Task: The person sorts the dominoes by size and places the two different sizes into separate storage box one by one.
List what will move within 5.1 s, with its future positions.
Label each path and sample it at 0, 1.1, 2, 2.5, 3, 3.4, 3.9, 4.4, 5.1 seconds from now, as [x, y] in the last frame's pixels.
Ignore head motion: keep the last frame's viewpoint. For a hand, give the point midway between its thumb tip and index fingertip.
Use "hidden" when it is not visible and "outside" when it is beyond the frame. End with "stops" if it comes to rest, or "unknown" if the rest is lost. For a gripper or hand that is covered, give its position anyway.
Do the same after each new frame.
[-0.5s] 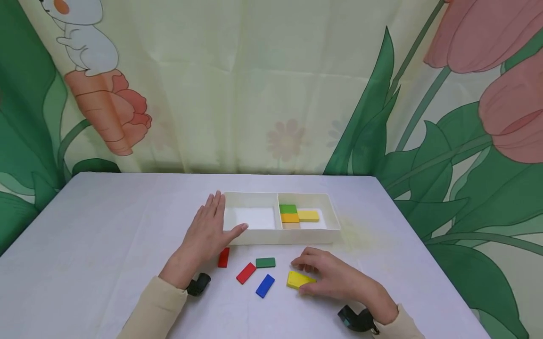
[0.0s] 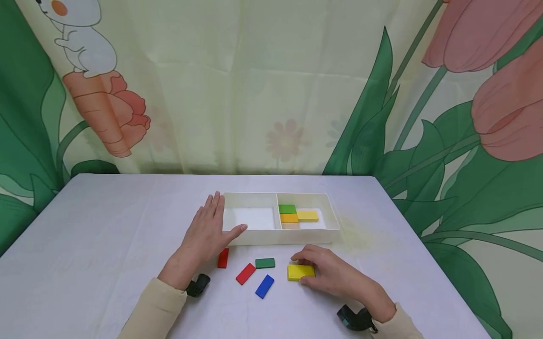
large bright yellow domino: [300, 272] [303, 261] [313, 215] [309, 221] stops
right hand: [298, 274] [303, 265] [313, 218] [310, 224] [310, 224] [310, 226] [307, 225] [311, 215] [323, 207]

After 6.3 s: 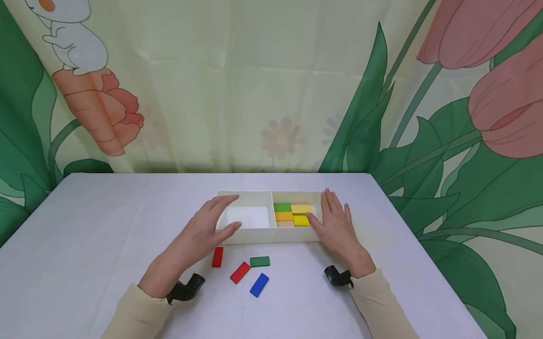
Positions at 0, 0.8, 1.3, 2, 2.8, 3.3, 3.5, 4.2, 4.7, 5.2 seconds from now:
small dark green domino: [260, 261] [261, 261] [261, 261] [262, 250] [257, 215] [260, 214] stops
left hand: [241, 213] [268, 260] [269, 265] [269, 252] [263, 217] [265, 215] [266, 214] stops

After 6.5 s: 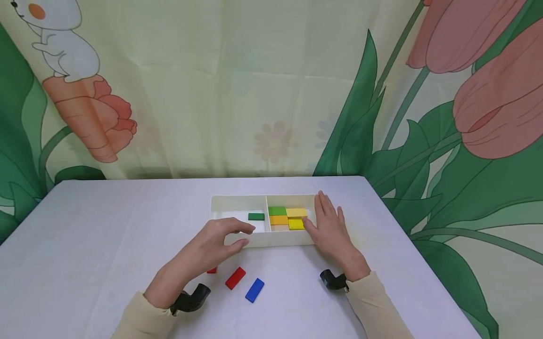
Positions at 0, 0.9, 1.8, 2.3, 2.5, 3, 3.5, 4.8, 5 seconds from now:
small blue domino: [255, 290] [255, 290] [257, 283] [258, 278] [257, 278] [255, 275] [251, 260] [256, 223] [256, 223]
left hand: [252, 239] [247, 264] [264, 284] [260, 282] [261, 283] [259, 280] [253, 265] [260, 226] [260, 226]

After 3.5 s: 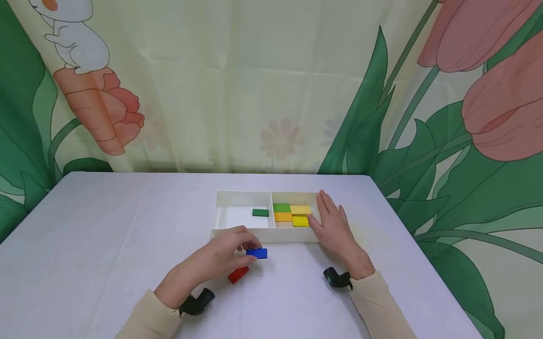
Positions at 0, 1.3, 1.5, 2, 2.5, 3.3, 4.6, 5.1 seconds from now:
small blue domino: [256, 253] [261, 217] stops
left hand: [259, 258] [265, 221] [265, 221] [264, 220] [263, 217] [262, 214] [249, 255] [248, 272]

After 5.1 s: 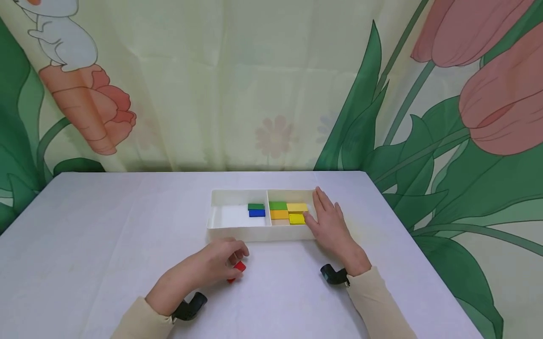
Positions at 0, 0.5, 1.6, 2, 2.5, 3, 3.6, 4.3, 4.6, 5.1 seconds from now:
small red domino: [237, 271] [240, 267] [247, 260] [247, 250] [252, 227] [254, 218] [255, 212] [258, 216] stops
left hand: [245, 270] [247, 271] [251, 264] [251, 254] [254, 232] [256, 222] [258, 214] [259, 217] [260, 218] [259, 212]

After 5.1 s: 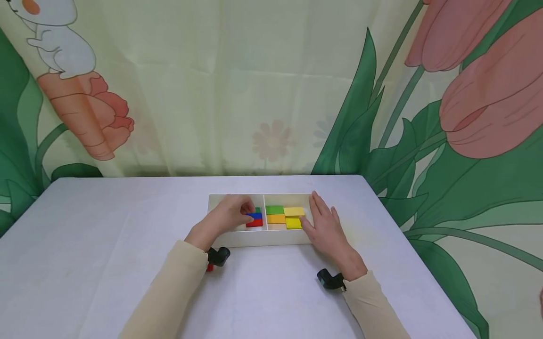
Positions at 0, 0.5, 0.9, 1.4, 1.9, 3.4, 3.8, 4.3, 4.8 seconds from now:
small red domino: [210, 266] [210, 266] [210, 266] [210, 266] [210, 266] [219, 268] [222, 269] [228, 262] [237, 236]
left hand: [255, 218] [246, 221] [230, 225] [223, 242] [215, 257] [224, 272] [228, 273] [234, 267] [244, 241]

